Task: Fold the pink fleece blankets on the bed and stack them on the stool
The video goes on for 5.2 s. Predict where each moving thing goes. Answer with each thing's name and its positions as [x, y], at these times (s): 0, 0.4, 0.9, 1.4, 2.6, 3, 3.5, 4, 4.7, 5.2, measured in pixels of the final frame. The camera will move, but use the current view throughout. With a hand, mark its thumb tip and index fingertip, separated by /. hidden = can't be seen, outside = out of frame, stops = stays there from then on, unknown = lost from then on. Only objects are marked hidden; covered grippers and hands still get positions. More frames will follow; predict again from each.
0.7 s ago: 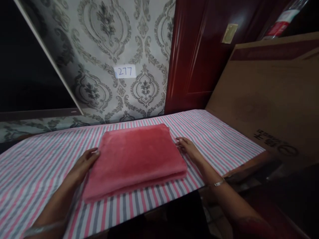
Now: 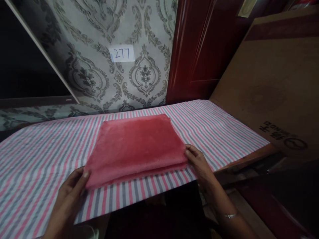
pink fleece blanket: [136, 148] [135, 147] [136, 148] [133, 148] [134, 147] [134, 148] [129, 153] stops
left hand: [91, 170]/[92, 170] [95, 178]/[93, 173] [95, 184]/[96, 177] [90, 179]/[92, 176] [93, 180]/[96, 173] [90, 180]/[92, 177] [127, 155]/[121, 139] [123, 156]/[119, 142] [125, 132]/[118, 124] [154, 130]/[148, 123]
right hand: [184, 150]/[181, 149] [181, 159]/[179, 153] [182, 164]/[182, 156] [180, 158]/[183, 162] [185, 154]/[180, 153] [181, 159]/[187, 162] [152, 148]/[151, 134] [154, 149]/[152, 137] [145, 132]/[147, 122] [148, 132]/[148, 124]

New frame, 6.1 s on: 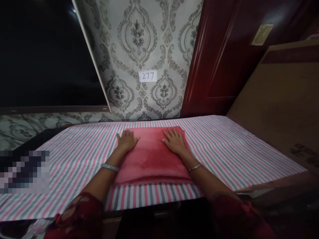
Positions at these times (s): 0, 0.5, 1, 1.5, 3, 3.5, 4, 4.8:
left hand: [140, 137]/[135, 133] [167, 164]/[164, 150] [124, 163]/[121, 153] [139, 164]/[136, 151] [148, 141]/[142, 133] [148, 141]/[140, 134] [155, 150]/[148, 137] [145, 166]/[144, 153]
right hand: [164, 138]/[165, 130] [165, 149]/[164, 141] [165, 149]/[165, 140] [170, 160]/[170, 148] [170, 141]/[170, 134] unknown

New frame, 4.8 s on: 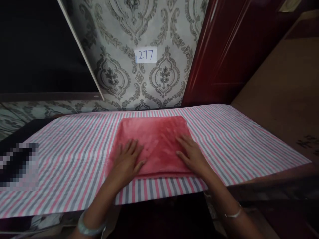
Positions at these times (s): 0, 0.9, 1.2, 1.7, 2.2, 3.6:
left hand: [143, 159]/[143, 146] [116, 172]/[106, 154] [113, 177]/[113, 159] [109, 176]/[116, 160] [106, 168]/[115, 154] [127, 128]/[124, 124]
right hand: [176, 151]/[176, 139] [193, 173]/[193, 157] [196, 172]/[191, 155] [198, 171]/[191, 156] [198, 165]/[193, 150] [183, 129]/[182, 126]

